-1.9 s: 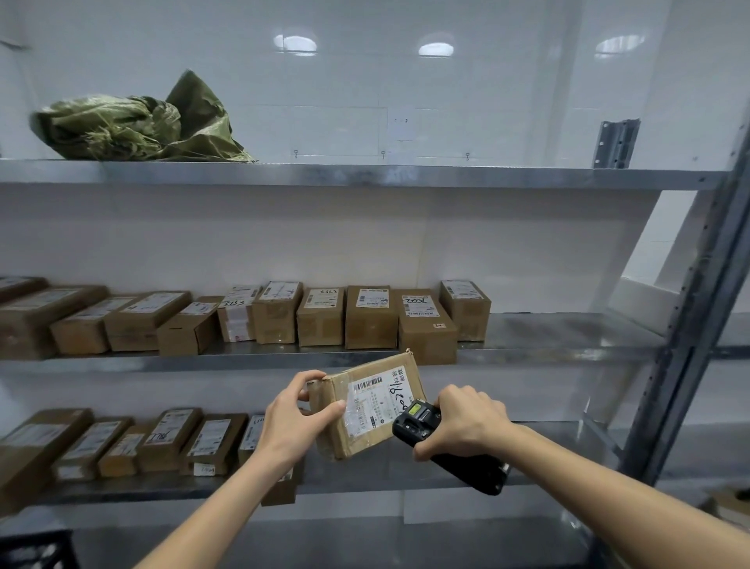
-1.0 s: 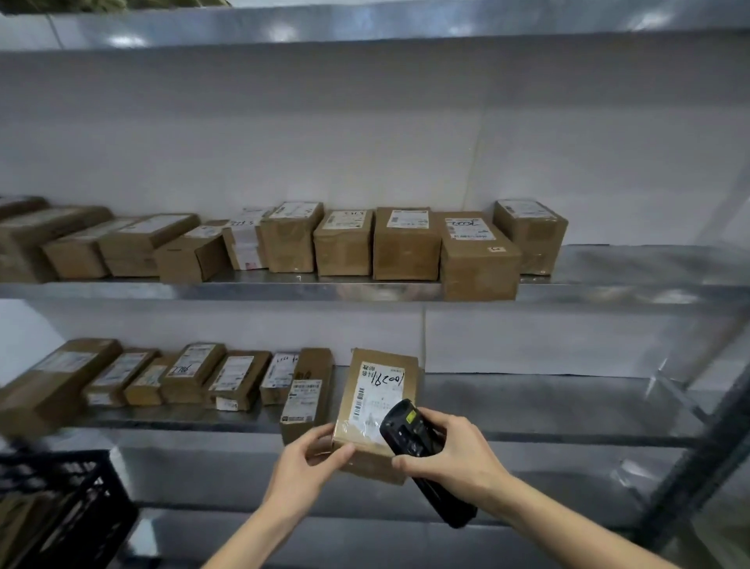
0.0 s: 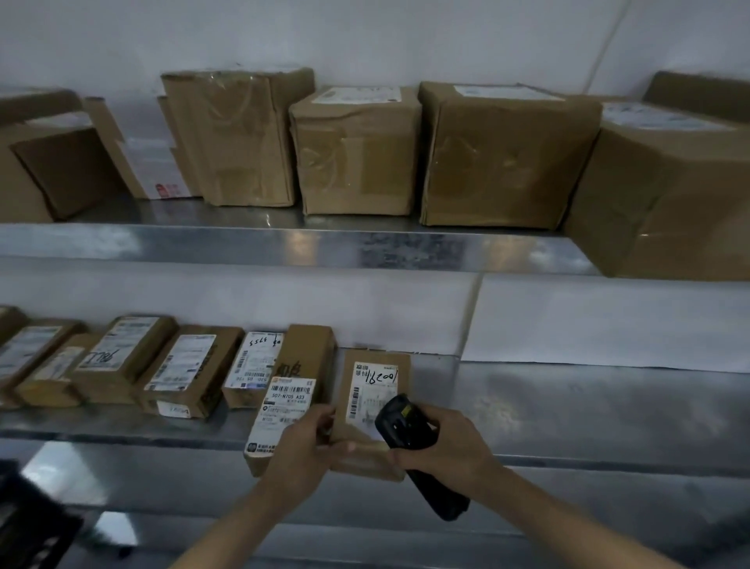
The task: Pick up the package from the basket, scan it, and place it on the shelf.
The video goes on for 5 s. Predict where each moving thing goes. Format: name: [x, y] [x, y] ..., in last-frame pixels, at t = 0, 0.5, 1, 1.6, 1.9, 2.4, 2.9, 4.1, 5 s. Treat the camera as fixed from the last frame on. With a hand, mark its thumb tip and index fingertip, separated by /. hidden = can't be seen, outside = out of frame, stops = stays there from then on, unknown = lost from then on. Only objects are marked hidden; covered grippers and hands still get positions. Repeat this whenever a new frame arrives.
black handheld barcode scanner: [421, 455] [414, 426] [417, 402] [222, 416] outside outside outside outside outside
cardboard box with handwritten number on label: [371, 411] [368, 390] [369, 381] [380, 372] stops
left hand: [350, 446]/[342, 421] [350, 422]/[338, 393] [350, 396]/[349, 372] [138, 414]/[130, 394] outside outside outside outside outside
right hand: [388, 463]/[390, 418] [386, 432]/[387, 398] [393, 413]/[395, 375] [172, 436]/[194, 361] outside outside outside outside outside

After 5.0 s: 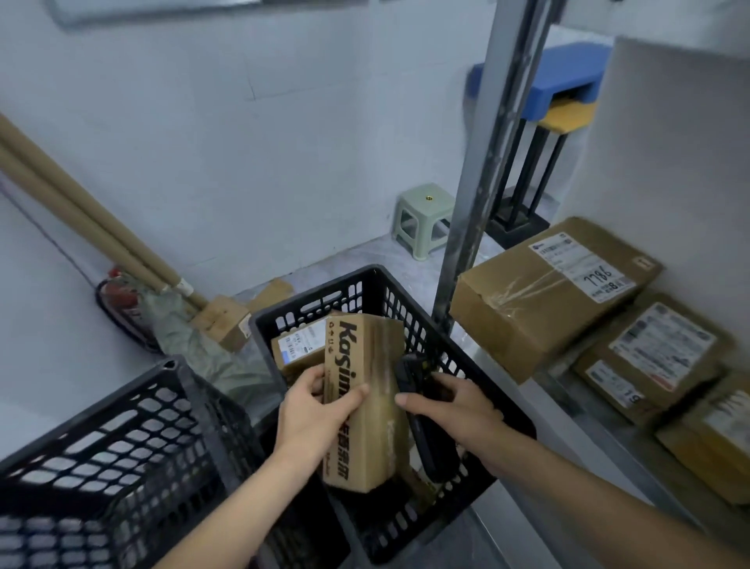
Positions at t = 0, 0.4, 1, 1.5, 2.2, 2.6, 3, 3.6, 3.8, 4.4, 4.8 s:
black handheld barcode scanner: [425, 418] [391, 462] outside outside hidden hidden hidden hidden hidden hidden hidden
Kasimir cardboard box: [364, 399] [337, 416] [398, 506] outside hidden hidden hidden hidden hidden hidden hidden
left hand: [369, 384]/[341, 364] [309, 397]/[311, 379] [317, 515]/[347, 439] outside unknown
right hand: [402, 388]/[417, 367] [346, 433]/[384, 382] outside/[436, 498] outside unknown

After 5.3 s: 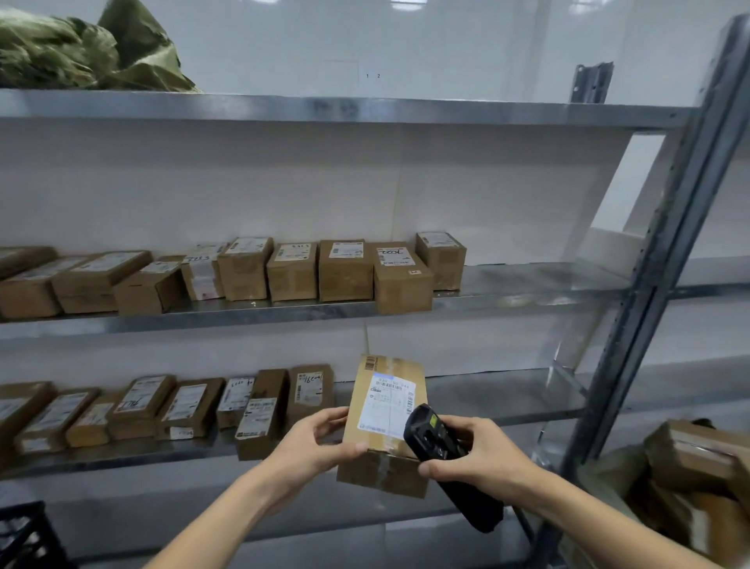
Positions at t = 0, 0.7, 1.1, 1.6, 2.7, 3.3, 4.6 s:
black handheld barcode scanner: [454, 467] [398, 431] [389, 432] [385, 422] [373, 399] outside outside
Kasimir cardboard box: [386, 424] [361, 405] [358, 410] [355, 398] [348, 403] stops
left hand: [371, 457]/[357, 414] [354, 428]/[344, 407] [350, 437]/[345, 417] [347, 429]/[340, 421] [296, 380]/[292, 384] outside outside
right hand: [421, 476]/[417, 435] [383, 439]/[380, 419] [374, 439]/[370, 420] [371, 430]/[368, 412] [349, 397]/[361, 388] outside outside

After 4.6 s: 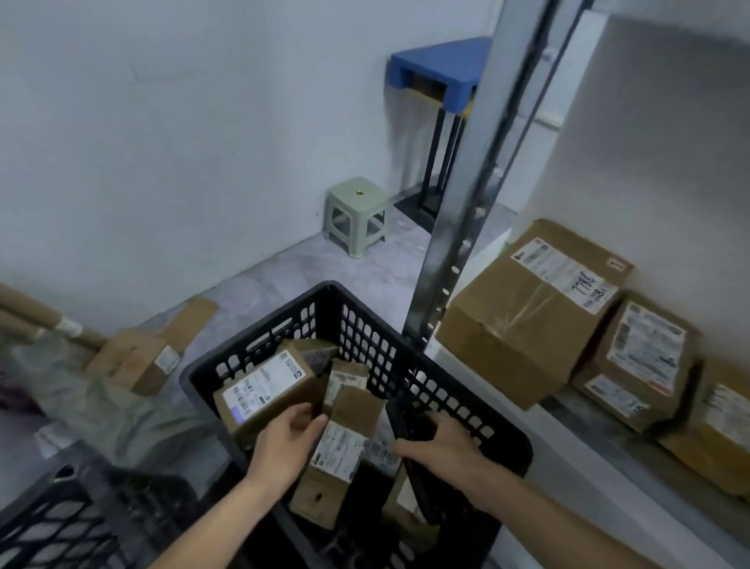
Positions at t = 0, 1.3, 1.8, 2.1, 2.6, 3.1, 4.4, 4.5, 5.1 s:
black handheld barcode scanner: [417, 458] [422, 450] outside hidden hidden hidden hidden hidden hidden
long narrow cardboard box: [337, 455] [363, 416] outside hidden hidden hidden hidden hidden hidden
left hand: [327, 415]/[315, 405] [343, 391]/[339, 385] outside unknown
right hand: [386, 446]/[403, 424] [396, 420]/[405, 405] outside unknown

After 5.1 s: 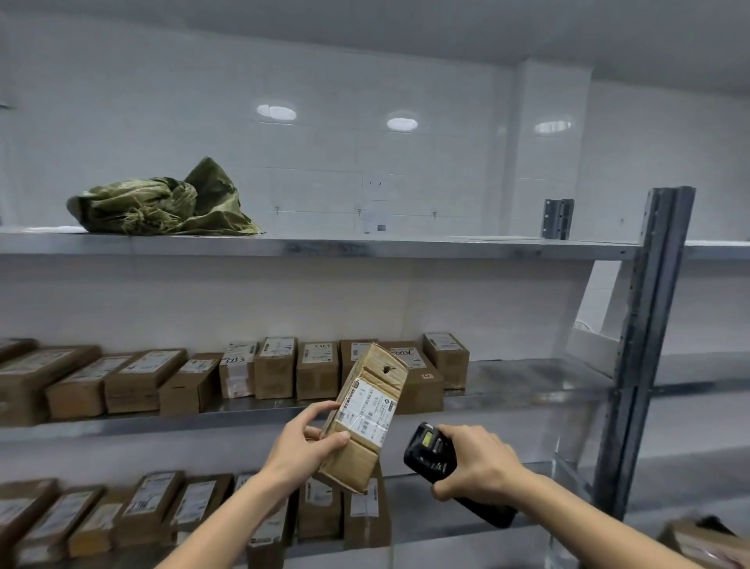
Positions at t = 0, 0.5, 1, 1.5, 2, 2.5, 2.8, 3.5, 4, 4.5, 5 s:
black handheld barcode scanner: [458, 475] [453, 472] [446, 470] [465, 548] [473, 564] [450, 539] [440, 522] [442, 507] outside outside outside
long narrow cardboard box: [362, 417] [357, 421] [363, 422] [417, 504] [430, 525] [417, 510] [410, 496] [413, 493] [413, 493] hidden hidden
left hand: [348, 435]/[343, 404] [342, 436]/[335, 407] [351, 432]/[342, 409] [403, 518]/[403, 510] [426, 543]/[413, 529] [409, 529]/[400, 515] [406, 518]/[398, 503] [394, 497]/[386, 484] outside outside outside
right hand: [435, 492]/[439, 454] [437, 492]/[437, 447] [421, 488]/[420, 446] [439, 556]/[435, 505] outside/[448, 541] [440, 545]/[431, 522] [431, 530]/[423, 511] [431, 515]/[427, 486] outside/[253, 535] outside outside

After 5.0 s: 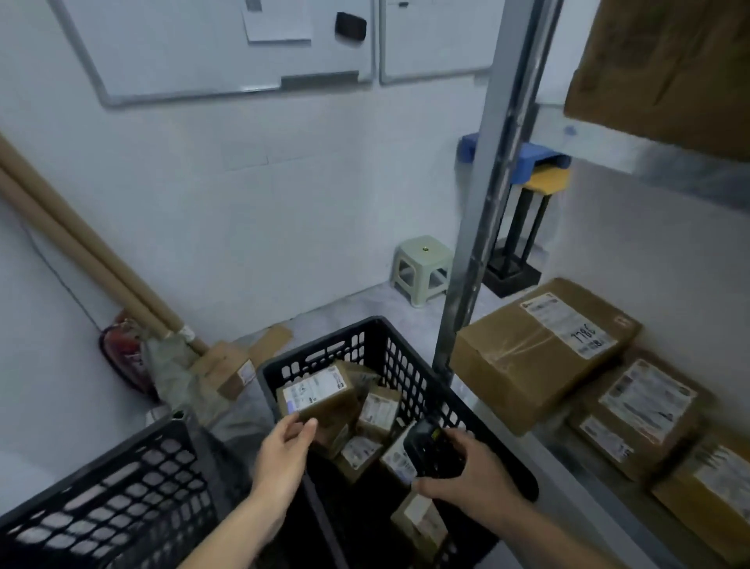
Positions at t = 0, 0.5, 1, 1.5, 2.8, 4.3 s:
black handheld barcode scanner: [445, 472] [386, 404] [368, 395] [382, 406] outside hidden
small cardboard box with blue-marked white label: [319, 397] [317, 399] [328, 398] [343, 403] [537, 522] hidden
left hand: [313, 419]/[301, 413] [311, 384]/[292, 384] [311, 388]/[303, 378] [318, 400]/[310, 388] [476, 538]/[473, 509] unknown
right hand: [413, 475]/[434, 429] [361, 403]/[379, 375] [349, 392]/[362, 373] [362, 399]/[373, 380] outside unknown

